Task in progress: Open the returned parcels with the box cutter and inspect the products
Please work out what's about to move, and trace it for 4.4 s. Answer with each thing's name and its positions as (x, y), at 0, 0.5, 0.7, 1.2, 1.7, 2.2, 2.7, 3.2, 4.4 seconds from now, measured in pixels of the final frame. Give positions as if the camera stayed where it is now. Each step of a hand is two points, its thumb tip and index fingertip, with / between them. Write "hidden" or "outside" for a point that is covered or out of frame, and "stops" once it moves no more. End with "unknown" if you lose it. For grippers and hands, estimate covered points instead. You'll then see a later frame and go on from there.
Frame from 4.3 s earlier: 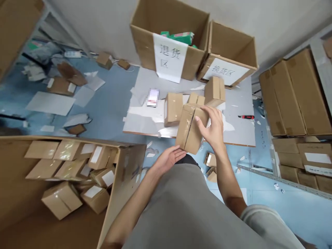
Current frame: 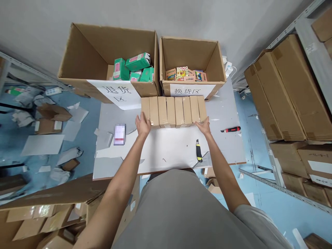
small taped cardboard parcel: (199, 109) (198, 111) (199, 109) (204, 113) (184, 154) (166, 160) (167, 157) (164, 158) (162, 160)
left hand: (152, 118)/(146, 113) (155, 121)/(148, 114) (157, 123)/(153, 117) (163, 141)/(161, 135) (161, 160)/(159, 149) (155, 170)/(153, 157) (155, 169)/(155, 159) (147, 163)/(150, 160) (145, 161)/(149, 161)

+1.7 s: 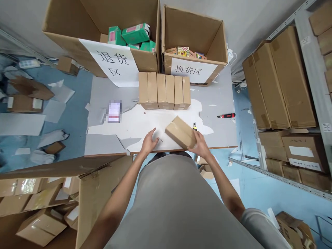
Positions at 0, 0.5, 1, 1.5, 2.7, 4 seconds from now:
small taped cardboard parcel: (181, 133) (163, 138) (164, 136) (160, 137) (159, 138) (161, 135)
left hand: (157, 138)/(156, 129) (151, 148)/(149, 136) (151, 147)/(151, 139) (143, 141)/(146, 140) (142, 138)/(145, 139) (145, 140)/(148, 139)
right hand: (188, 147)/(192, 129) (174, 147)/(178, 128) (171, 144)/(173, 141) (176, 141)/(175, 141) (175, 136)/(175, 139) (177, 140)/(175, 142)

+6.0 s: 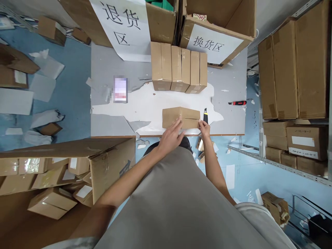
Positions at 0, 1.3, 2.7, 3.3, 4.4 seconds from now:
small taped cardboard parcel: (181, 118) (156, 121) (175, 117) (173, 118) (173, 118)
right hand: (199, 119)/(196, 122) (146, 134)/(143, 128) (190, 120)/(191, 122) (203, 92)/(209, 90) (204, 106)/(210, 103)

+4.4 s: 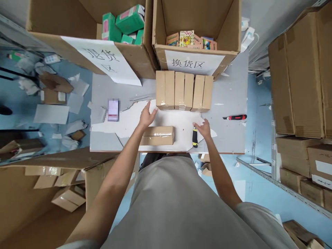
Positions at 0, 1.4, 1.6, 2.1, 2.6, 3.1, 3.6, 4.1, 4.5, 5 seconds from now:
small taped cardboard parcel: (158, 136) (152, 136) (155, 136) (156, 137) (156, 136) (156, 136) (155, 135) (153, 135) (148, 136) (168, 131)
yellow and black box cutter: (195, 137) (158, 132) (144, 141) (143, 142) (141, 140) (169, 136) (174, 135) (183, 134) (175, 137) (183, 132)
left hand: (159, 108)/(152, 101) (139, 139)/(140, 134) (140, 141)/(142, 135) (142, 142)/(143, 134) (142, 141)/(144, 134) (141, 141)/(143, 134) (142, 138)/(140, 134) (142, 136)/(138, 133) (135, 137)/(130, 134) (155, 134)/(152, 133)
right hand: (193, 123)/(203, 118) (156, 135)/(157, 128) (148, 142)/(147, 135) (148, 143)/(146, 136) (149, 142)/(145, 135) (175, 140)/(173, 135) (179, 137)/(177, 134) (180, 135)/(182, 136) (167, 134)/(171, 136) (179, 133)/(181, 131)

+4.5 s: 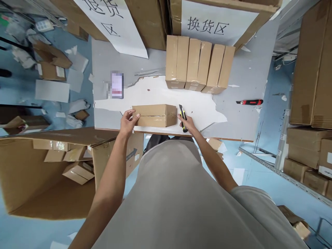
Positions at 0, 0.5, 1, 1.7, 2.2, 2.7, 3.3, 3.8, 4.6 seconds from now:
small taped cardboard parcel: (155, 116) (176, 111) (185, 113) (186, 113) (186, 114) (186, 113) (173, 115) (173, 114) (167, 115)
yellow and black box cutter: (183, 118) (195, 110) (198, 110) (180, 125) (177, 125) (211, 113) (193, 121) (191, 119) (198, 120)
left hand: (141, 114)/(135, 112) (162, 113)/(159, 113) (171, 112)/(170, 108) (174, 111)/(172, 108) (174, 113)/(172, 109) (173, 113)/(170, 107) (168, 113)/(161, 104) (169, 113)/(162, 105) (162, 113)/(156, 104)
right hand: (175, 115)/(179, 118) (190, 112)/(192, 111) (196, 114)/(198, 104) (182, 132)/(182, 122) (180, 136)/(180, 126) (206, 118)/(210, 110) (192, 126)/(193, 117) (191, 126)/(192, 117) (196, 124)/(195, 121)

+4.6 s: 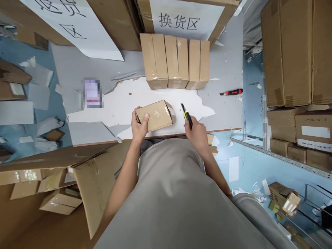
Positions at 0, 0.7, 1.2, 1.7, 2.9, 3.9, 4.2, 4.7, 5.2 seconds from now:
small taped cardboard parcel: (155, 116) (165, 114) (169, 118) (170, 117) (170, 115) (161, 117) (174, 112) (172, 114) (172, 115)
yellow and black box cutter: (187, 116) (188, 108) (187, 109) (163, 120) (194, 111) (183, 113) (190, 106) (188, 109) (168, 128)
left hand: (148, 115)/(141, 107) (143, 116)/(147, 115) (152, 119)/(150, 112) (159, 122)/(156, 113) (157, 121)/(154, 112) (145, 123)/(142, 115) (164, 121)/(161, 115) (160, 110)/(158, 108) (159, 111)/(158, 110)
right hand: (185, 120)/(184, 118) (186, 112)/(186, 113) (187, 114)/(186, 110) (169, 123)/(165, 118) (202, 110)/(196, 110) (174, 114)/(180, 117) (184, 108)/(189, 112) (185, 114)/(187, 106) (169, 133)/(169, 122)

